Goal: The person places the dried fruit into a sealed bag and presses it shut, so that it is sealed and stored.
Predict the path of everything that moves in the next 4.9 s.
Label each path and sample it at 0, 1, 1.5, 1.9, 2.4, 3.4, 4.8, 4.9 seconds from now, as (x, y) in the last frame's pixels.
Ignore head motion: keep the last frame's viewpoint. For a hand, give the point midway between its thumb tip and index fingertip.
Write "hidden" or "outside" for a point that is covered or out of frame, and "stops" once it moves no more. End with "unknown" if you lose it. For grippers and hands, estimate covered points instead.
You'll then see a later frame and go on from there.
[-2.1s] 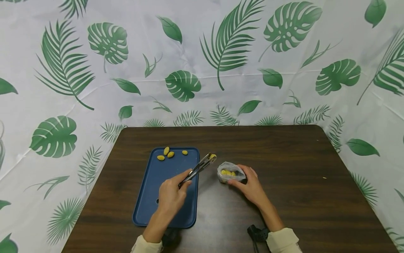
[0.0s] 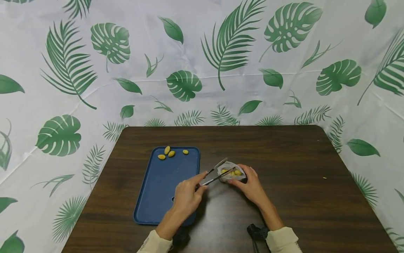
metal tongs: (206, 179) (189, 174) (184, 173) (179, 172) (173, 170) (164, 169) (160, 169) (160, 169)
left hand: (210, 179) (193, 172) (187, 171) (183, 171) (178, 169) (168, 167) (162, 167) (162, 168)

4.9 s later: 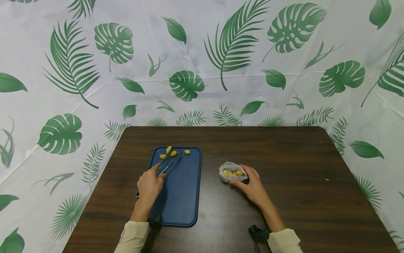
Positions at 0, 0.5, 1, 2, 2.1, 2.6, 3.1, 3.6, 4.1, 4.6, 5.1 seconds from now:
metal tongs: (162, 168) (162, 169) (161, 169) (168, 170) (169, 170) (173, 170) (176, 171) (182, 171) (188, 172) (195, 174) (202, 176)
yellow dried fruit: (174, 154) (174, 154) (176, 153) (185, 151) (186, 151) (192, 151) (196, 152) (202, 153) (209, 155) (216, 157) (222, 161)
left hand: (164, 167) (163, 169) (164, 169) (171, 169) (172, 169) (176, 169) (179, 171) (184, 172) (190, 173) (197, 175) (203, 177)

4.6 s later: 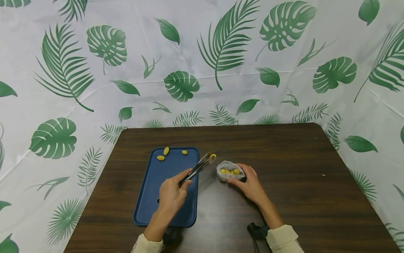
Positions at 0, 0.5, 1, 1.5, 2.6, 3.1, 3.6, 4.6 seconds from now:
metal tongs: (192, 174) (199, 176) (205, 178) (206, 178) (187, 173) (180, 171) (177, 169) (175, 167)
yellow dried fruit: (213, 157) (219, 160) (226, 164) (231, 171) hidden hidden hidden hidden
left hand: (194, 175) (200, 177) (207, 179) (208, 178) (191, 172) (184, 170) (180, 169) (177, 168)

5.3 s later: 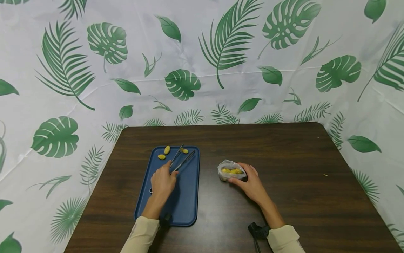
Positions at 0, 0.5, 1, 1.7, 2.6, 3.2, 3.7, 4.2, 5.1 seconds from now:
metal tongs: (175, 164) (174, 166) (172, 166) (171, 168) (179, 169) (185, 170) (191, 171) (197, 173) (204, 177)
yellow dried fruit: (186, 151) (188, 152) (186, 151) (187, 149) (197, 151) (205, 152) (211, 154) (218, 157) (225, 164)
left hand: (176, 165) (176, 166) (175, 166) (174, 167) (181, 169) (187, 170) (192, 172) (198, 174) (205, 180)

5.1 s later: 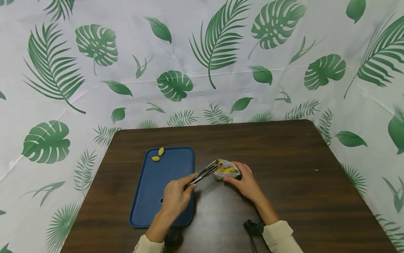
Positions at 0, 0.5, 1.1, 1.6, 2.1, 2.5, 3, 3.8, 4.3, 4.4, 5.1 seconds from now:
metal tongs: (198, 177) (196, 176) (190, 175) (182, 174) (176, 173) (170, 173) (165, 172) (158, 172) (149, 171) (147, 173) (144, 172)
left hand: (199, 179) (197, 177) (193, 176) (186, 174) (180, 173) (175, 173) (170, 172) (163, 171) (153, 170) (151, 170) (148, 170)

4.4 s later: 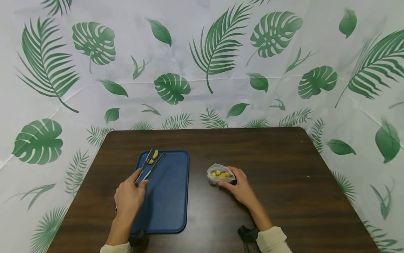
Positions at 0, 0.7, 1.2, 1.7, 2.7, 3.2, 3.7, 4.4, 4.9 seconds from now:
metal tongs: (141, 176) (138, 174) (136, 174) (136, 176) (139, 176) (142, 175) (147, 175) (157, 175) (163, 176)
yellow dried fruit: (150, 161) (150, 161) (150, 161) (150, 161) (152, 158) (156, 156) (163, 155) (173, 156) (179, 157)
left hand: (146, 173) (142, 173) (139, 173) (137, 174) (141, 174) (145, 173) (149, 173) (159, 174) (165, 175)

